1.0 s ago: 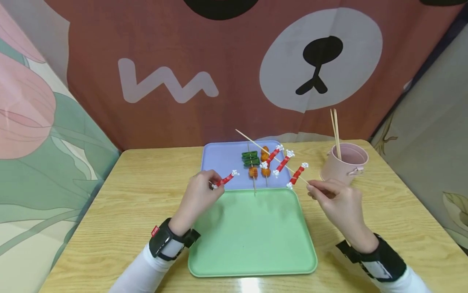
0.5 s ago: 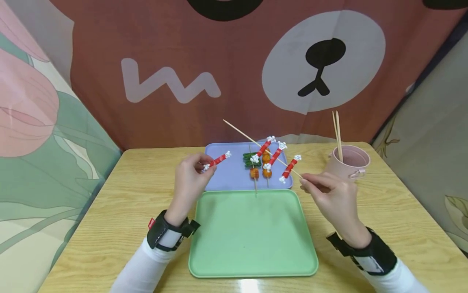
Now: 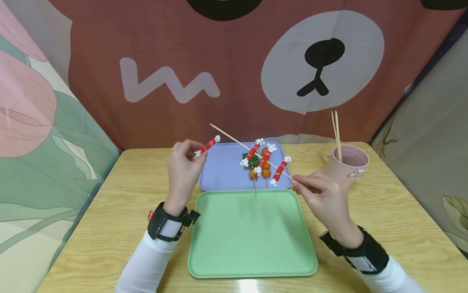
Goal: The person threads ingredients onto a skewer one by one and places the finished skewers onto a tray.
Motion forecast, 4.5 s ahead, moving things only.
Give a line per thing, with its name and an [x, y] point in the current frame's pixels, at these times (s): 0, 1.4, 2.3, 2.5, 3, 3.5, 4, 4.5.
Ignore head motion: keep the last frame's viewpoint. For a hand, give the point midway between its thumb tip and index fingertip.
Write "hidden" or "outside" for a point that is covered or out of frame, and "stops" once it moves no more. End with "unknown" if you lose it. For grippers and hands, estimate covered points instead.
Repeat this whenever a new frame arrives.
wooden skewer with red and white pieces: [262, 160] [256, 165] [256, 166] [256, 167] stops
red and white toy food piece: [208, 146] [203, 132] [205, 134] [206, 135] [219, 141] [233, 148] [235, 149] [237, 148]
left hand: [206, 150] [202, 134] [204, 137] [204, 138] [218, 144] [232, 151] [234, 153] [236, 151]
right hand: [295, 182] [290, 187] [289, 190] [289, 190] [286, 191] [285, 192] [283, 195] [276, 201]

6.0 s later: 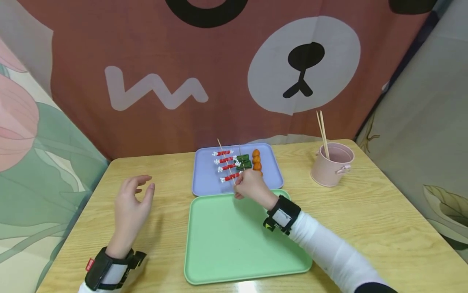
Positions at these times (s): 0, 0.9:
right hand: [237, 189] [227, 195]

